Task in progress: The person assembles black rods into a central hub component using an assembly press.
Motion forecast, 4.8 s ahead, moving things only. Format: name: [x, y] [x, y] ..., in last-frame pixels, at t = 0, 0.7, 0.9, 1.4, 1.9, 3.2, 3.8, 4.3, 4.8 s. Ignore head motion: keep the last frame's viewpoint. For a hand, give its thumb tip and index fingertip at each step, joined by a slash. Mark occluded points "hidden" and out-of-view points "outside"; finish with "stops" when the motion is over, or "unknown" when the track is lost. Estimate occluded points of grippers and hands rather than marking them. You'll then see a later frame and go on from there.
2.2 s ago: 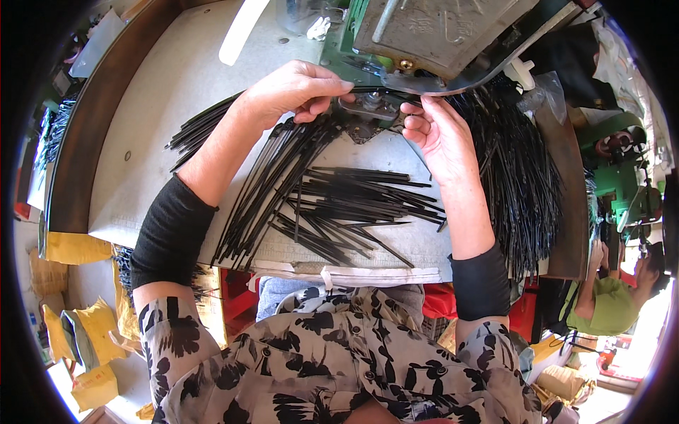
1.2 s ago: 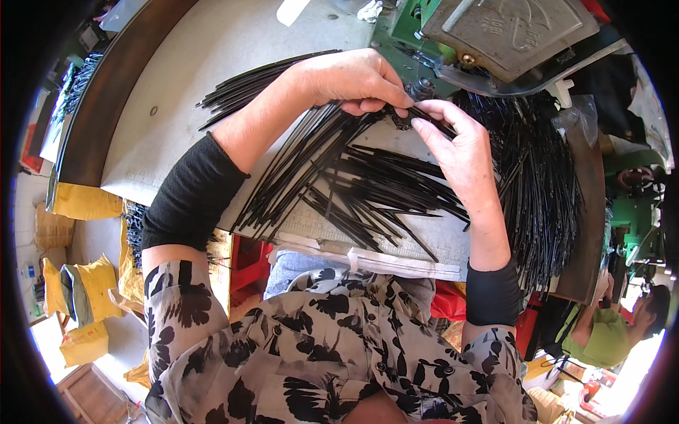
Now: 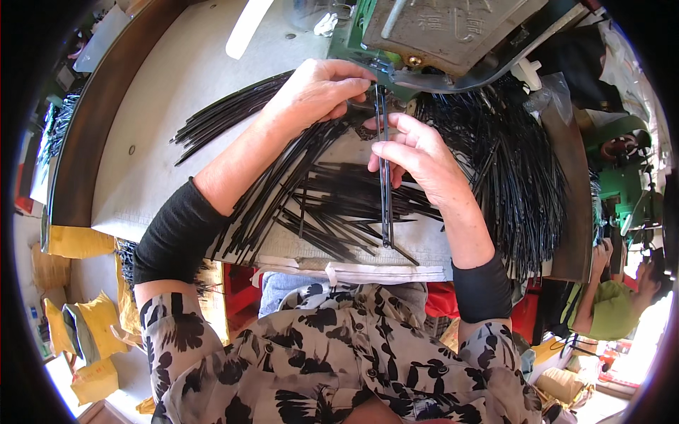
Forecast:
black folding rib assembly: [384, 164] [379, 165] [374, 165] [382, 168] [389, 167] [407, 179] stops
black folding rib assembly: hidden hidden hidden hidden hidden [494, 91] [558, 105] hidden hidden
metal pliers: hidden hidden hidden hidden hidden [491, 91] [491, 91] [491, 91] [478, 83]
left hand: [370, 83]/[370, 81] [380, 86]/[382, 83] [379, 87]/[382, 83] [378, 87]/[370, 99] [382, 91]/[371, 100] [373, 95]/[364, 104] [371, 95]/[364, 107] [374, 101]/[366, 115] [380, 106]/[368, 129]
right hand: [378, 145]/[370, 128] [380, 141]/[372, 127] [377, 140]/[368, 129] [386, 131]/[373, 129] [391, 130]/[381, 130] [493, 111]/[503, 100] [567, 92]/[562, 86] [568, 172]/[574, 167] [483, 94]/[485, 88]

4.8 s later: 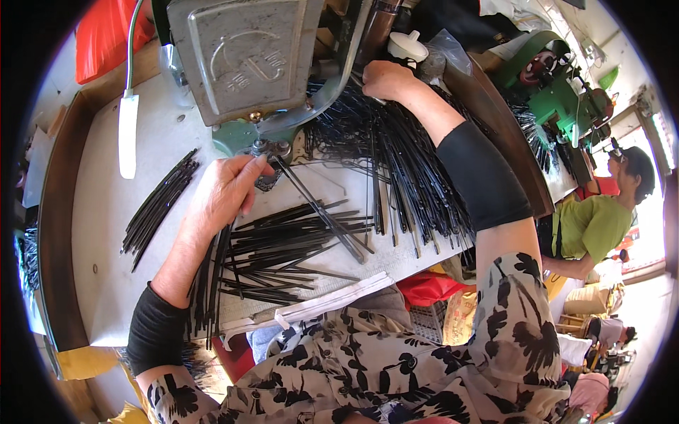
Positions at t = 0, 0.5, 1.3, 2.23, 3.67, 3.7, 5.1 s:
metal pliers: [359, 82] [357, 74] [391, 60] [311, 173] [325, 167] [327, 166] [344, 188]
left hand: [261, 157]/[265, 178] [259, 154]/[267, 174] [260, 162]/[268, 176] [267, 159]/[280, 175] [268, 165]/[275, 178] [266, 166]/[273, 178] [287, 193]/[283, 184]
right hand: [369, 89]/[371, 82] [353, 75]/[369, 83] [416, 63]/[402, 73] [354, 167]/[352, 184] [352, 198]/[354, 181] [352, 197]/[353, 179] [373, 207]/[373, 189]

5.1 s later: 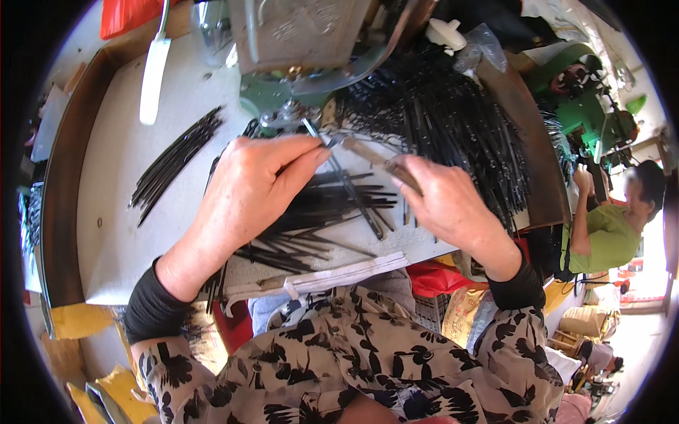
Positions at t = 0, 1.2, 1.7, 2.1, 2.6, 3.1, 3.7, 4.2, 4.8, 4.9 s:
black folding rib assembly: [345, 180] [343, 181] [345, 177] [345, 177] [343, 175] [331, 177] [324, 170] [324, 169] [315, 177] [317, 175]
metal pliers: [377, 160] [426, 46] [412, 69] stops
left hand: [318, 156]/[314, 148] [296, 145]/[298, 132] [283, 119]/[283, 104] [280, 116]/[286, 112] [280, 117]/[287, 112] [279, 119]/[290, 112] [286, 104]/[294, 97] [286, 101]/[291, 93] [286, 105]/[288, 121] [285, 104]/[288, 121]
right hand: [401, 186]/[403, 168] [442, 62]/[457, 63] [404, 55]/[419, 51] [348, 147]/[361, 137] [326, 155]/[329, 148] [311, 154]/[311, 150] [306, 138]/[307, 138] unknown

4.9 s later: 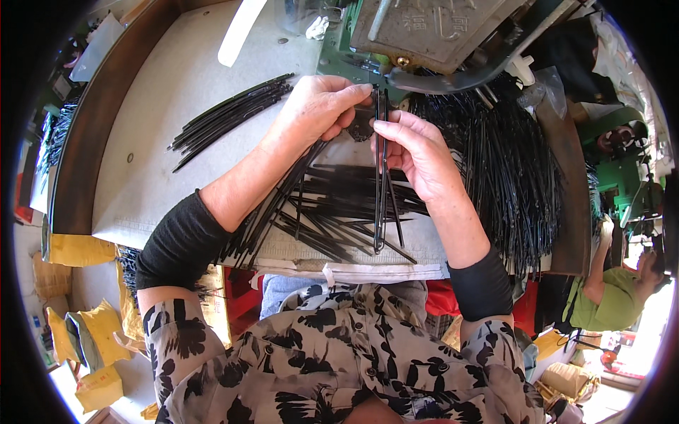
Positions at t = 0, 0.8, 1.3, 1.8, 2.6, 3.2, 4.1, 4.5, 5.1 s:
thin bent wire: hidden hidden hidden hidden [422, 153] [409, 139] [393, 130] [393, 129] [384, 126]
left hand: [367, 91]/[362, 108] [373, 93]/[370, 114] [372, 92]/[370, 112] [379, 105]/[364, 126] [384, 162]/[378, 157] [363, 169]/[355, 158] [365, 135]/[364, 135] [361, 141]/[372, 142] [344, 144]/[342, 130]
right hand: [381, 123]/[377, 131] [378, 111]/[373, 116] [380, 109]/[373, 116] [381, 117]/[366, 132] [536, 146]/[542, 132] [430, 155]/[429, 145] [409, 139]/[407, 130] [408, 140]/[404, 132] [401, 138]/[395, 134]

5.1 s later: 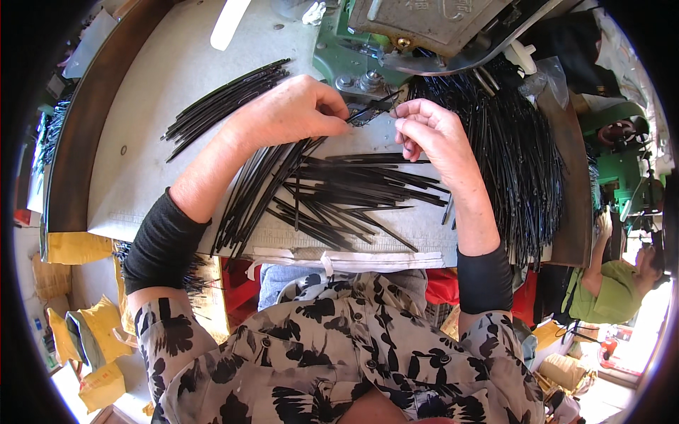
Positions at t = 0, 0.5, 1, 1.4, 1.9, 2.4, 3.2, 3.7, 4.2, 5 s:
thin bent wire: [384, 109] [390, 98] [393, 101] [393, 99] [391, 91] [384, 86] [383, 87] hidden hidden [371, 95]
short black rod: [355, 114] [345, 107] [348, 106] [346, 105] [344, 102] [333, 95] [330, 90] [383, 99] [426, 111] [386, 159]
long black hinged rib: hidden hidden hidden hidden hidden hidden hidden hidden [250, 87] [287, 125]
left hand: [343, 128]/[340, 114] [337, 121]/[339, 111] [333, 118]/[336, 104] [331, 116]/[334, 101] [338, 111]/[340, 99] [330, 105]/[329, 102] [325, 99]/[324, 102] [353, 118]/[350, 118] [252, 76]/[249, 70] [336, 80]/[349, 72]
right hand: [401, 122]/[395, 118] [404, 119]/[393, 117] [404, 119]/[394, 116] [407, 118]/[394, 115] [407, 111]/[392, 110] [396, 102]/[385, 101] [396, 105]/[382, 103] [445, 88]/[435, 80] [456, 85]/[442, 78] [375, 115]/[359, 119]

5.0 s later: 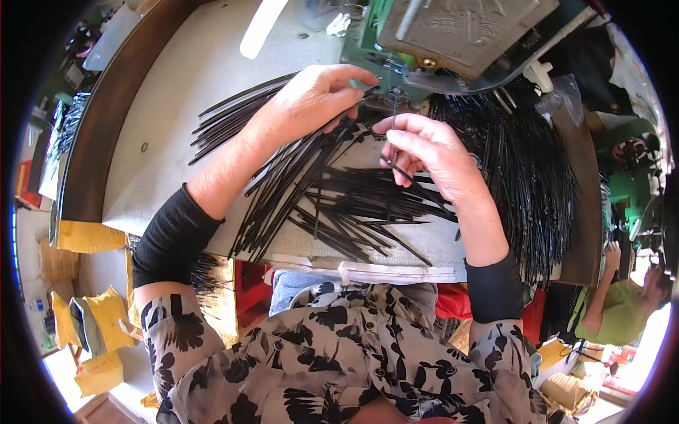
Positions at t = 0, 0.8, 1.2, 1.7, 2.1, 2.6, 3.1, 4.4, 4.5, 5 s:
short black rod: [406, 175] [419, 173] [419, 173] [418, 174] [421, 176] hidden hidden hidden hidden hidden
long black hinged rib: [311, 136] [331, 133] [330, 134] [330, 136] [329, 135] [361, 134] [354, 128] [393, 84] stops
left hand: [361, 94]/[373, 86] [386, 91]/[392, 83] unknown
right hand: [397, 132]/[381, 134] [404, 124]/[385, 125] [404, 125]/[387, 126] [401, 127]/[384, 128] [403, 126]/[383, 128] [395, 137]/[389, 141] [426, 116]/[408, 114] [458, 96]/[442, 96] [459, 96]/[443, 97] [452, 98]/[436, 98]

